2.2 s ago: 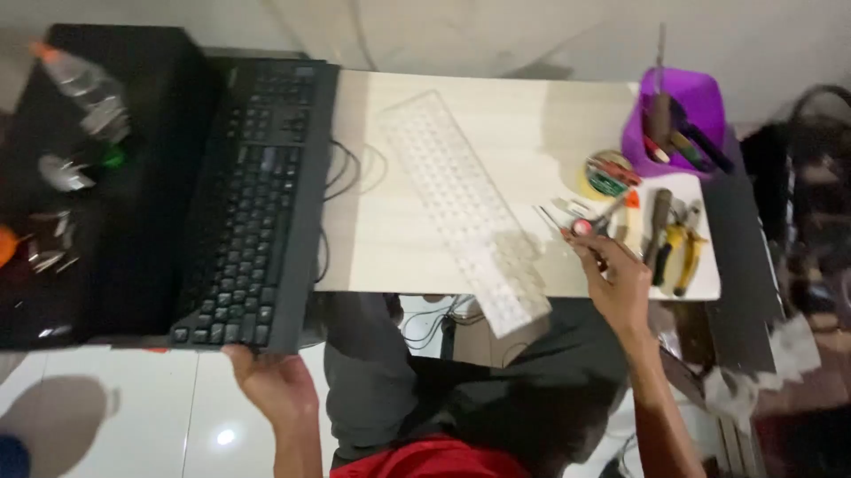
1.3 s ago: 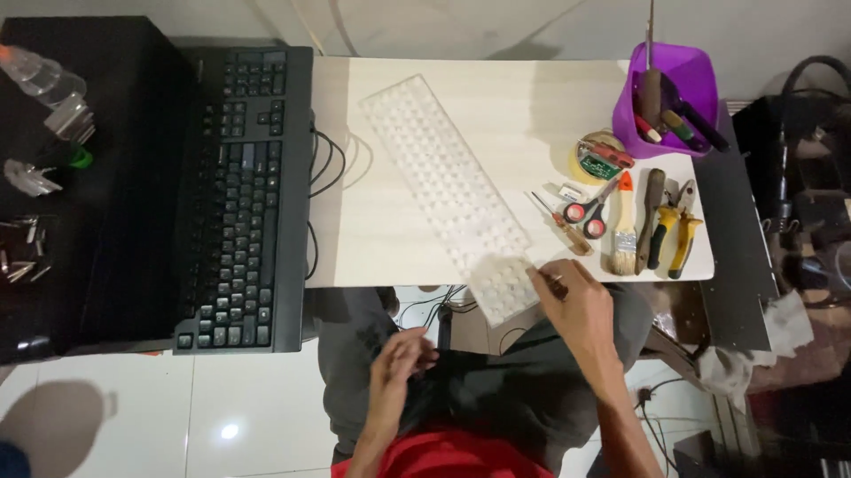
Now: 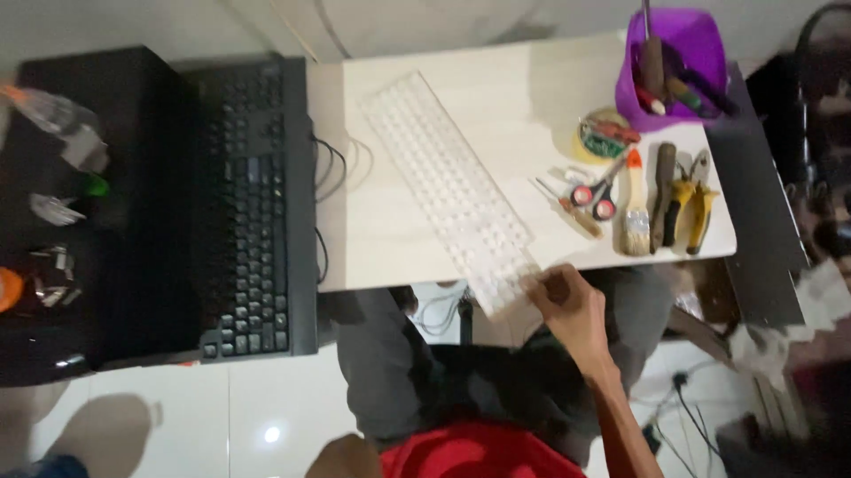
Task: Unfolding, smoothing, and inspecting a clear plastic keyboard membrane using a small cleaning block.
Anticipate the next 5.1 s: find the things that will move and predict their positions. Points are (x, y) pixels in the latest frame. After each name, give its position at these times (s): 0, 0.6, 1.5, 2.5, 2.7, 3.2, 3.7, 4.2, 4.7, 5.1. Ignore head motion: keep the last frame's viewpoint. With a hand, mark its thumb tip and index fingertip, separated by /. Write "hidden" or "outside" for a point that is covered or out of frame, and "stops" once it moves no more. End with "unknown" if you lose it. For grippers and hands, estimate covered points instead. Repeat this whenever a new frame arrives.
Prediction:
translucent white keyboard membrane: (455, 195) (461, 206) (483, 243) (451, 206) (449, 205) (437, 210) (438, 209) (425, 208) (429, 201) (431, 201)
left hand: outside (454, 298)/(477, 316) (442, 290)/(464, 286) (402, 303)/(404, 287) (402, 295)/(403, 290) (393, 299)/(406, 297) (385, 297)/(400, 311) (386, 294)/(400, 295) (388, 292)/(406, 302) (387, 294)/(405, 309)
right hand: (533, 287)/(543, 285) (543, 285)/(545, 261) (636, 263)/(614, 259) (528, 99)/(516, 98) (513, 95)/(498, 85) (545, 166)/(543, 156) (505, 176)/(510, 158) (484, 170)/(484, 156) (448, 215)/(440, 201) (460, 212)/(460, 195)

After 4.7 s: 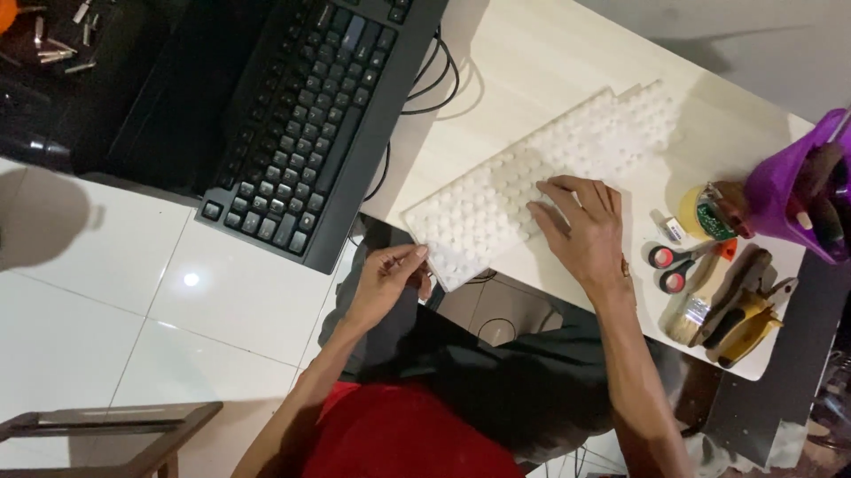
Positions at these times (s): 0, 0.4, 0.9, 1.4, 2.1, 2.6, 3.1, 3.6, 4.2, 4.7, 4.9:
left hand: (432, 249)/(442, 267) (432, 251)/(439, 275) (441, 253)/(448, 283) (442, 255)/(447, 282) (445, 255)/(453, 270) (446, 254)/(454, 271) (446, 255)/(452, 271) (446, 256)/(448, 270) (445, 256)/(447, 286) stops
right hand: (534, 204)/(538, 186) (550, 210)/(564, 193) (616, 251)/(618, 237) (703, 237)/(701, 225) (484, 247)/(480, 237) (462, 245)/(463, 240) (459, 242)/(461, 239) (458, 244)/(463, 240) (556, 201)/(587, 172) (558, 200)/(583, 176) (556, 200)/(581, 177)

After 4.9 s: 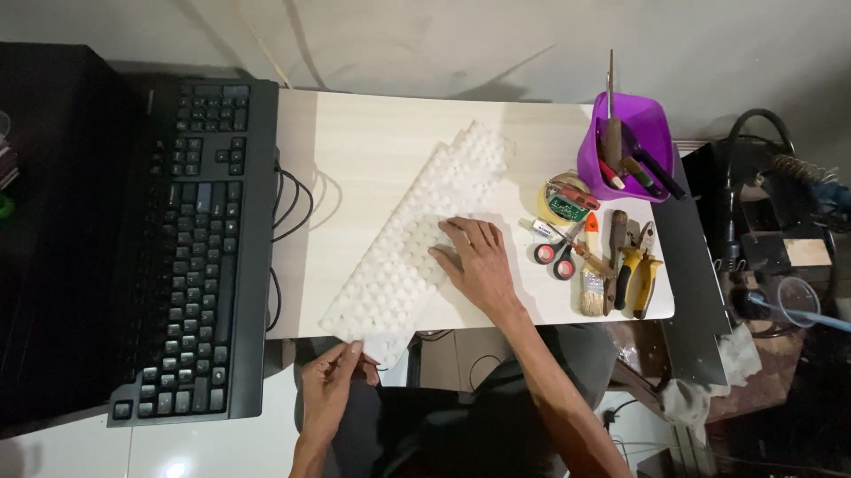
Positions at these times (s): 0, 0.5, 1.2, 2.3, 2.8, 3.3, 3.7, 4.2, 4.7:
left hand: (360, 344)/(376, 366) (361, 343)/(374, 368) (378, 341)/(371, 368) (377, 344)/(365, 369) (377, 344)/(365, 376) (371, 336)/(377, 344) (366, 344)/(371, 344) (357, 347)/(336, 387) (355, 349)/(348, 380)
right hand: (433, 250)/(441, 224) (433, 248)/(443, 222) (448, 242)/(441, 226) (448, 243)/(442, 224) (445, 244)/(442, 224) (443, 245)/(434, 230) (439, 248)/(431, 236) stops

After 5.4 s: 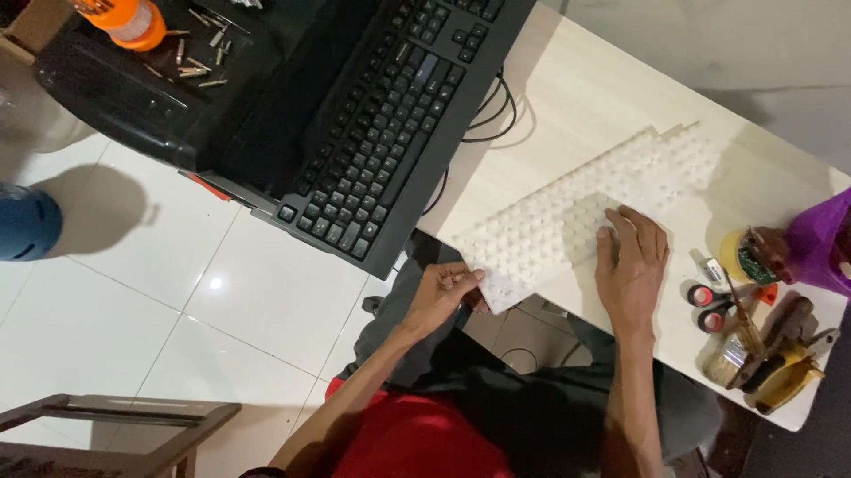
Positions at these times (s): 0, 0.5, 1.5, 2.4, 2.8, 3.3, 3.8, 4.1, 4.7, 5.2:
left hand: (491, 272)/(471, 297) (474, 266)/(485, 289) (466, 261)/(472, 285) (465, 274)/(477, 266) (468, 274)/(476, 259) (465, 256)/(468, 248) (464, 242)/(475, 253) stops
right hand: (605, 229)/(608, 212) (605, 233)/(607, 215) (521, 260)/(518, 240) (455, 252)/(463, 237) (464, 248)/(465, 244) (493, 245)/(489, 238) stops

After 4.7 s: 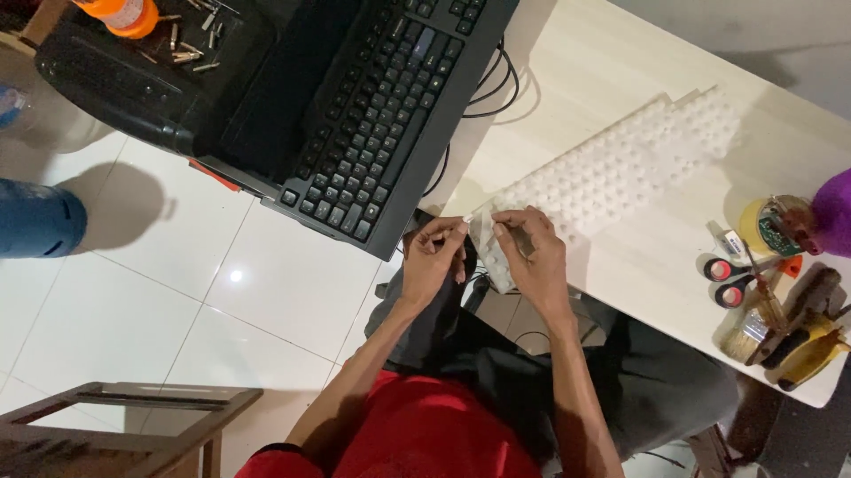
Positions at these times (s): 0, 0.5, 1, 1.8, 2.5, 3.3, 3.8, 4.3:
right hand: (498, 225)/(495, 216) (497, 228)/(492, 221) (496, 224)/(490, 218) (488, 228)/(485, 223) (489, 229)/(485, 225) (492, 229)/(487, 225) (547, 228)/(545, 220) (528, 263)/(529, 251)

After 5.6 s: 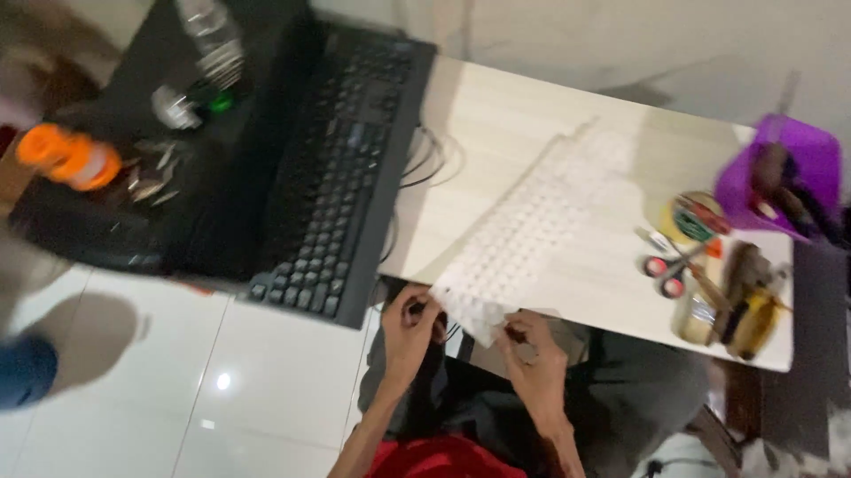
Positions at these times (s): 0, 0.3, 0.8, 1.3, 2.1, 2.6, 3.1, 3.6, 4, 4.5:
translucent white keyboard membrane: (539, 232) (525, 224) (539, 222) (542, 222) (544, 213) (547, 211) (545, 215) (547, 209) (535, 210) (522, 226)
left hand: (438, 298)/(438, 304) (455, 322)/(449, 326) (495, 339)/(486, 348) (501, 339)/(489, 346) (505, 313)/(523, 325) (504, 277)/(505, 289) (496, 278)/(498, 295) (506, 290)/(519, 306) (573, 308)/(559, 304) (499, 343)/(491, 364)
right hand: (497, 335)/(506, 321) (519, 333)/(527, 316) (567, 330)/(575, 320) (546, 328)/(577, 321) (560, 304)/(558, 304) (577, 293)/(581, 305) (583, 287)/(579, 297) (571, 291)/(555, 284) (579, 261)/(538, 269) (562, 136)/(537, 148)

